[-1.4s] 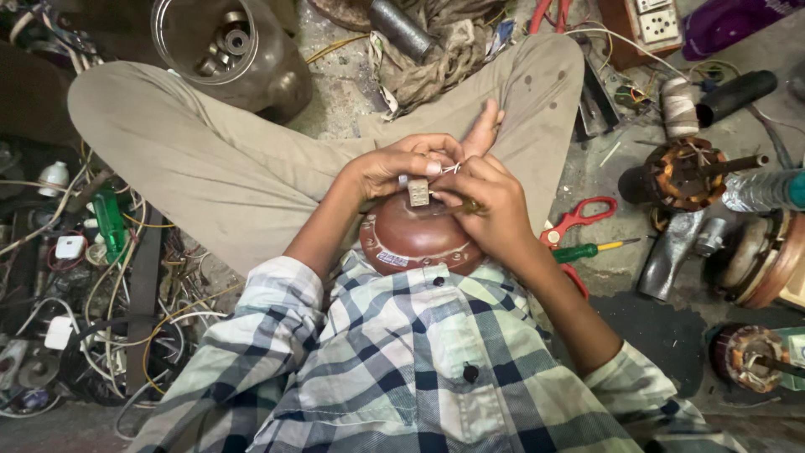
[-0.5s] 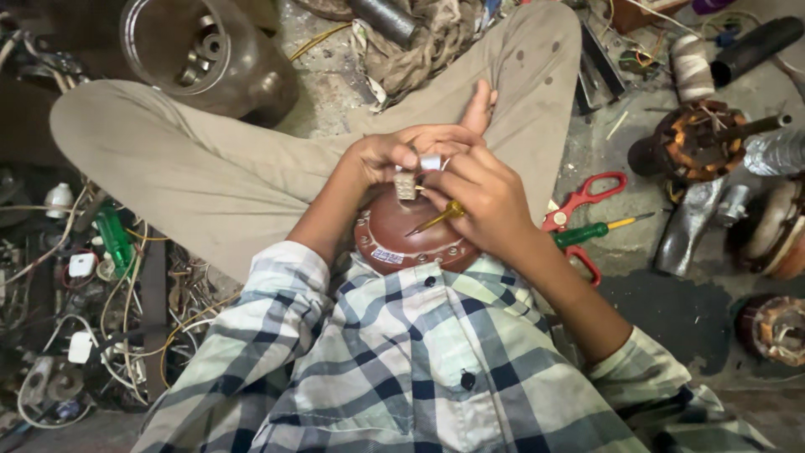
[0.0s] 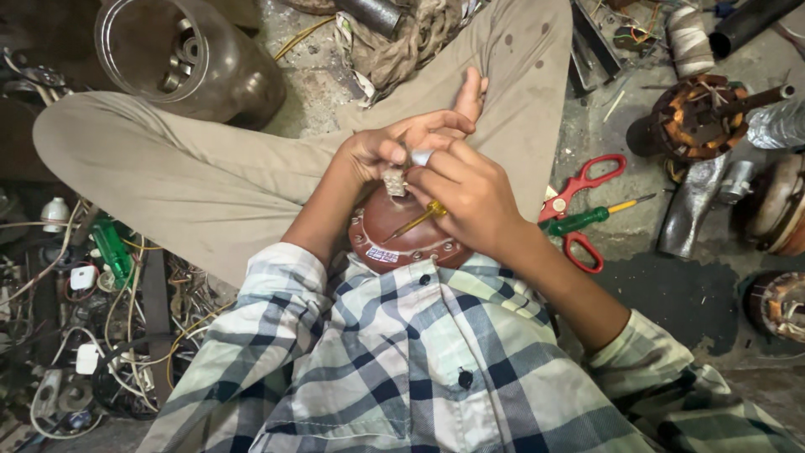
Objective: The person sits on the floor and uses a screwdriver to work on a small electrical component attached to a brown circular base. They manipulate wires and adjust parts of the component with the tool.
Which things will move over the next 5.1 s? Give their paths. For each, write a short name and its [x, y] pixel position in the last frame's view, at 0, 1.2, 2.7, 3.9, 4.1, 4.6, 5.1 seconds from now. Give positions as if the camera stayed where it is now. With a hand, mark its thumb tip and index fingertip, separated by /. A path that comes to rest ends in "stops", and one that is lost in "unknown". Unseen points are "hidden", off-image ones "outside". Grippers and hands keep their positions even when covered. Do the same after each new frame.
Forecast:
yellow-handled screwdriver: [428, 214] [438, 209] [469, 209] [464, 203] [465, 203] [456, 205] [443, 208]
left hand: [398, 156]/[470, 127] [415, 153]/[448, 146] [417, 141]/[429, 143] stops
right hand: [415, 192]/[410, 176] [422, 196]/[417, 176] [500, 234]/[500, 224] [498, 226]/[492, 213] [499, 227]/[492, 211] [483, 239]/[470, 219] [457, 227]/[455, 197]

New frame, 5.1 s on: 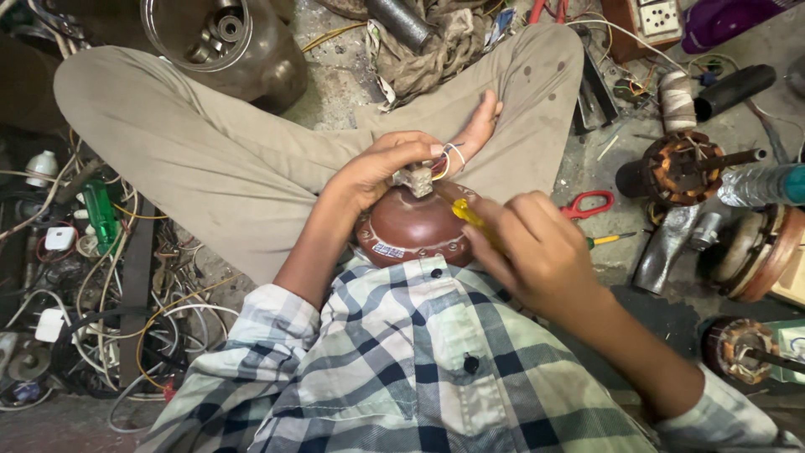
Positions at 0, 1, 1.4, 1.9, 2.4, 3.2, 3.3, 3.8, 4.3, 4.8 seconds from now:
yellow-handled screwdriver: [463, 209] [476, 200] [475, 192] [476, 197] [461, 201] [484, 209] [517, 211] [524, 141] [511, 159] [522, 163]
left hand: [432, 148]/[441, 154] [431, 147]/[438, 153] [431, 149]/[436, 156] [430, 148]/[434, 157] [433, 152]/[438, 157] [412, 124]/[439, 149] [422, 118]/[445, 151] [461, 151]/[469, 151] [472, 131]/[478, 133] [472, 159]/[478, 150]
right hand: [473, 229]/[478, 200] [475, 211]/[496, 180] [474, 206]/[500, 173] [487, 216]/[492, 194] [477, 200]/[467, 225] [487, 229]/[488, 205] [486, 222]/[492, 203] [498, 155]/[500, 163] [475, 173]/[480, 164] [486, 171]/[493, 168]

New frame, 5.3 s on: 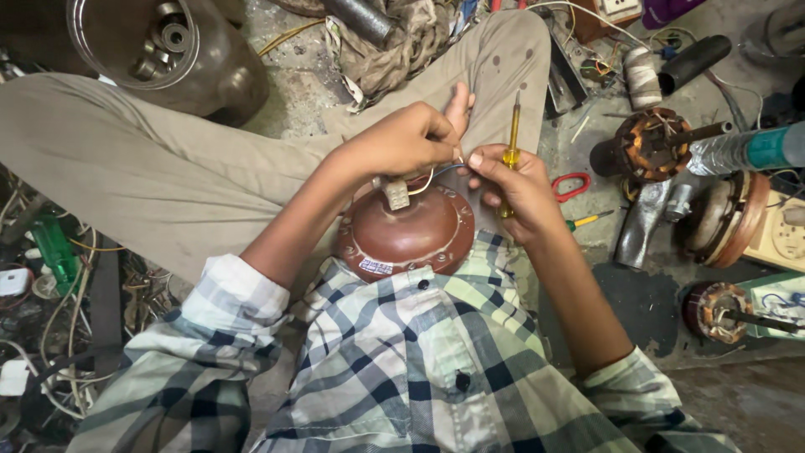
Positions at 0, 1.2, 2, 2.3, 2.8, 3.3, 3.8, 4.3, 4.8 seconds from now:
yellow-handled screwdriver: [512, 151] [508, 162] [506, 148] [497, 176] [499, 164] [499, 163] [505, 173] [525, 151] [509, 166]
left hand: [458, 160]/[438, 162] [453, 158]/[448, 154] [454, 156]/[451, 145] [459, 157]/[452, 151] [456, 155]/[450, 145] [457, 156]/[452, 150] [457, 158]/[453, 146] [459, 160]/[449, 150] [460, 158]/[455, 149]

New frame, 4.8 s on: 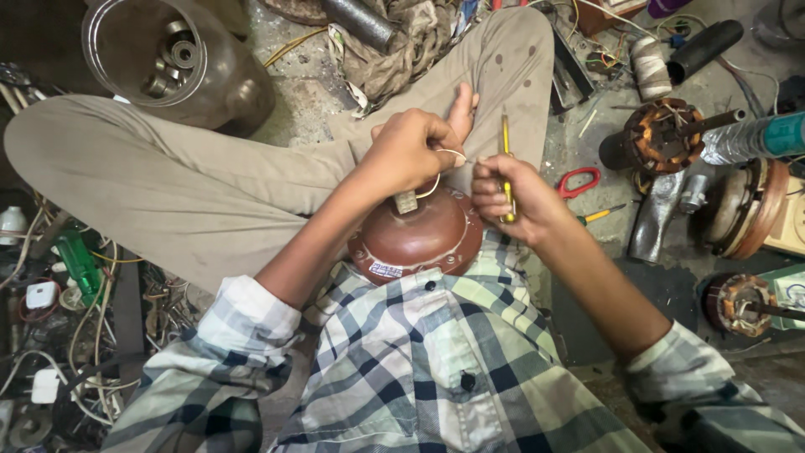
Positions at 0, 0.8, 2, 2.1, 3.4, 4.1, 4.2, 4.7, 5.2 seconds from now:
yellow-handled screwdriver: [507, 166] [524, 160] [505, 142] [500, 145] [469, 187] [460, 200] [460, 198] [443, 210] [434, 209]
left hand: [457, 161]/[452, 152] [457, 161]/[450, 155] [389, 166]/[367, 180] [399, 191]/[380, 191] [430, 238]/[425, 221] [421, 224]/[420, 215] [421, 225]/[420, 213] [407, 237]/[394, 220] [391, 224]/[396, 217]
right hand: [479, 162]/[479, 167] [483, 168]/[486, 166] [471, 167]/[469, 154] [470, 173]/[467, 159] [441, 212]/[441, 195] [449, 212]/[434, 193] [448, 211]/[432, 193] [427, 220]/[420, 206] [425, 226]/[413, 204]

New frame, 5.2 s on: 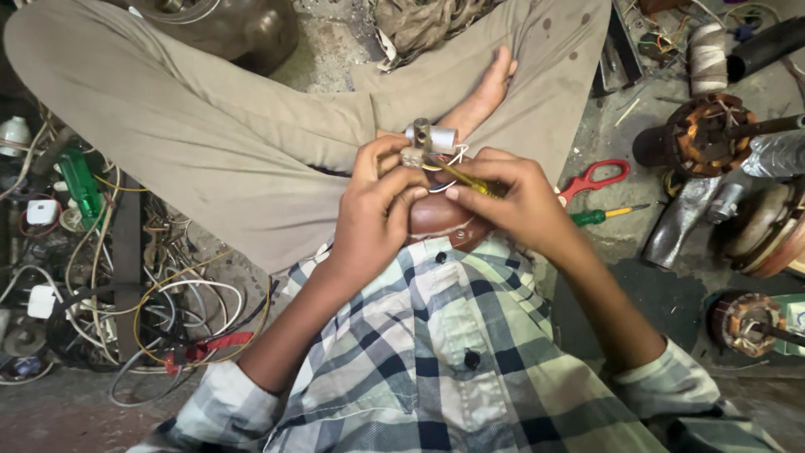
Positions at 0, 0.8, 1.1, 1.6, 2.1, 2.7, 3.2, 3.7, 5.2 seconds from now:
yellow-handled screwdriver: [467, 180] [472, 173] [467, 169] [471, 168] [470, 170] [461, 169] [454, 162] [454, 157] [482, 133]
left hand: [420, 190]/[426, 183] [417, 155]/[418, 137] [414, 152]/[418, 136] [415, 153]/[417, 137] [416, 153]/[417, 138] [415, 153]/[416, 137] [414, 155]/[416, 139] [411, 152]/[413, 138] [424, 195]/[421, 176]
right hand: [455, 197]/[445, 172] [452, 182]/[457, 169] [445, 180]/[456, 168] [446, 182]/[455, 175] [446, 180]/[454, 173] [443, 182]/[453, 167] [445, 174]/[480, 142] [441, 176]/[475, 130] [460, 177]/[469, 124]

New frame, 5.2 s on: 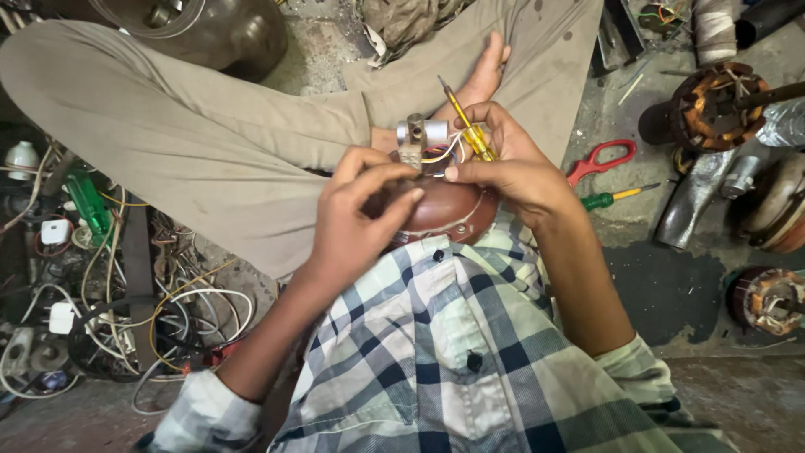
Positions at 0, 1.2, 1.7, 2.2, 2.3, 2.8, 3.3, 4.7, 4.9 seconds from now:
yellow-handled screwdriver: [470, 128] [472, 132] [463, 144] [457, 148] [458, 149] [462, 149] [469, 142] stops
brown round fan motor with wired connector: [434, 204] [430, 206] [422, 210] [415, 213] [415, 212] [412, 212] [423, 208] stops
left hand: [412, 195]/[408, 175] [406, 169]/[397, 144] [397, 166]/[399, 142] [394, 170]/[396, 148] [395, 170]/[396, 148] [397, 172]/[397, 149] [379, 180]/[379, 197] [403, 158]/[405, 143] [403, 160]/[407, 146]
right hand: [450, 174]/[457, 119] [443, 171]/[463, 124] [428, 174]/[462, 132] [428, 180]/[461, 139] [428, 181]/[459, 138] [430, 179]/[464, 142] [438, 184]/[460, 132] stops

